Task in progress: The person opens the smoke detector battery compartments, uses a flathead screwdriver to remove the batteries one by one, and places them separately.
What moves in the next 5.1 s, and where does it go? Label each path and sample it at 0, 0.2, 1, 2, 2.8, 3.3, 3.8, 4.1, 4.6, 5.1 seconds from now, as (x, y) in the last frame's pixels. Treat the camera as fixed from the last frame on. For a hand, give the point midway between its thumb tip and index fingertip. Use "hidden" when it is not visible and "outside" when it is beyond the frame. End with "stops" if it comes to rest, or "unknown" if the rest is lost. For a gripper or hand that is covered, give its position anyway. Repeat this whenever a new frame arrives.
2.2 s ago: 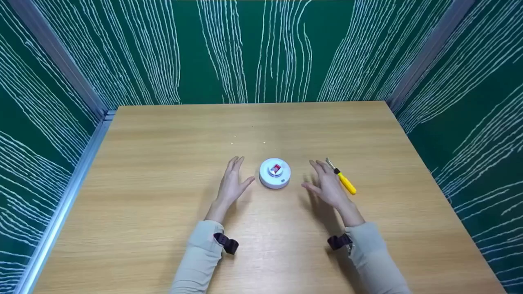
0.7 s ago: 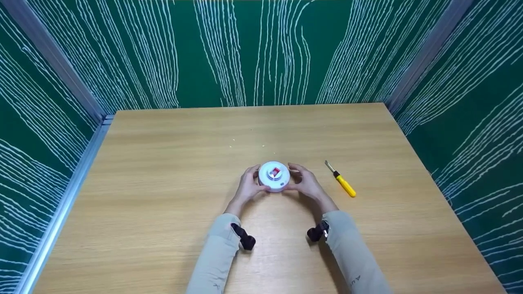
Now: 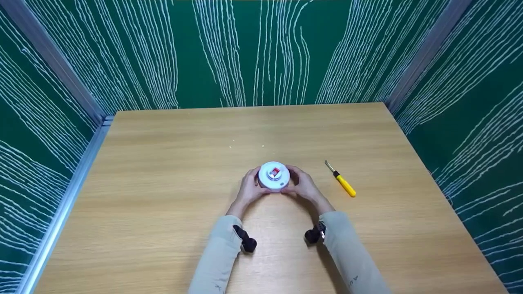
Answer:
left hand: (277, 177) (277, 177) (277, 178) (275, 177) (277, 176) (277, 175) (276, 173) (274, 170) (270, 168) (270, 171)
right hand: (293, 177) (293, 177) (295, 178) (297, 177) (296, 178) (296, 177) (296, 172) (297, 168) (298, 166) (296, 170)

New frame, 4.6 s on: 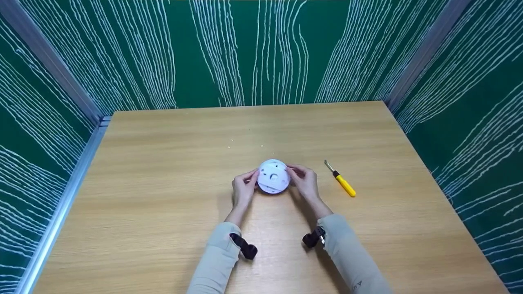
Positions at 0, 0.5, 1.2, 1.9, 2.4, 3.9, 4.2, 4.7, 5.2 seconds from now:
left hand: (269, 169) (269, 172) (272, 176) (272, 177) (272, 178) (272, 178) (273, 179) (277, 182) (278, 182)
right hand: (297, 166) (295, 170) (296, 172) (295, 172) (296, 173) (294, 171) (295, 171) (290, 177) (288, 179)

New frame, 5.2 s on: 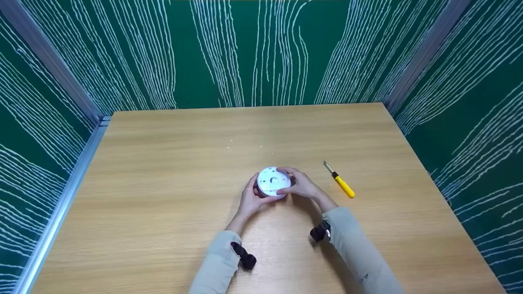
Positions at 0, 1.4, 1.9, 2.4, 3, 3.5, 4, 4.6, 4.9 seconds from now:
white cover plate with center hole: (274, 181) (274, 181) (274, 181) (274, 180) (274, 180) (276, 181) (282, 184) (294, 191) (301, 194)
right hand: (288, 179) (287, 179) (287, 180) (287, 178) (287, 178) (289, 180) (297, 182) (307, 190) (314, 194)

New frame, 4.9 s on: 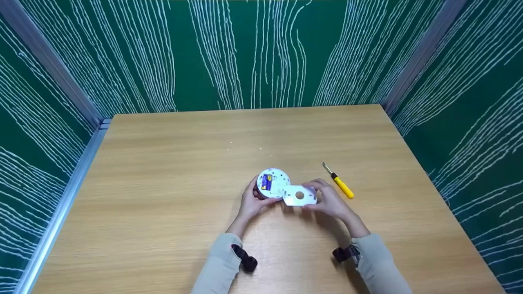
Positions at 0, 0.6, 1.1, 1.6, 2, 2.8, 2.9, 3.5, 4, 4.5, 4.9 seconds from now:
white cover plate with center hole: (300, 195) (307, 199) stops
left hand: (279, 185) (278, 185) (278, 186) (278, 185) (277, 185) (275, 185) (275, 186) (273, 187) (269, 187) stops
right hand: (312, 195) (319, 198) (319, 199) (320, 200) (320, 200) (326, 196) (328, 195) (341, 188) (350, 183) (356, 185) (357, 189)

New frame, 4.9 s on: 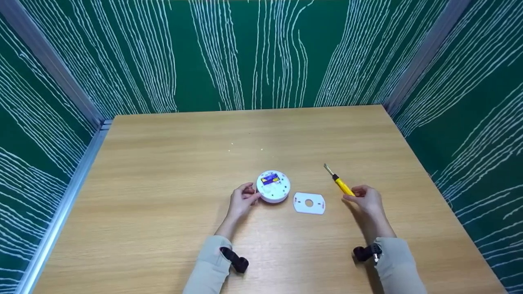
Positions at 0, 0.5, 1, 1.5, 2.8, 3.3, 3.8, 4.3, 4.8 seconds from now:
yellow-handled flathead screwdriver: (341, 184) (341, 185) (341, 185) (344, 179) (331, 177) (324, 176) (313, 171) (304, 167) (298, 169)
right hand: (358, 191) (358, 194) (359, 193) (363, 186) (356, 173) (348, 169) (335, 163) (324, 160) (317, 160)

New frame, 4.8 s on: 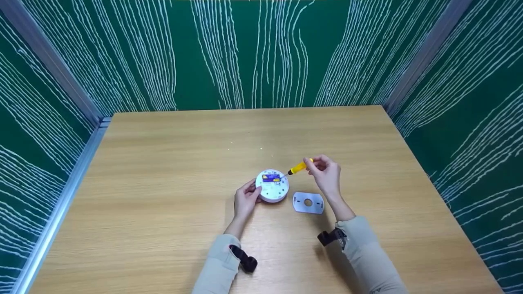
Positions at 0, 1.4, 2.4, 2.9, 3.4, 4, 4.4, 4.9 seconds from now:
yellow-handled flathead screwdriver: (297, 168) (298, 168) (302, 169) (304, 169) (306, 172) (308, 176) stops
right hand: (317, 160) (316, 159) (324, 160) (328, 161) (331, 165) (334, 172) stops

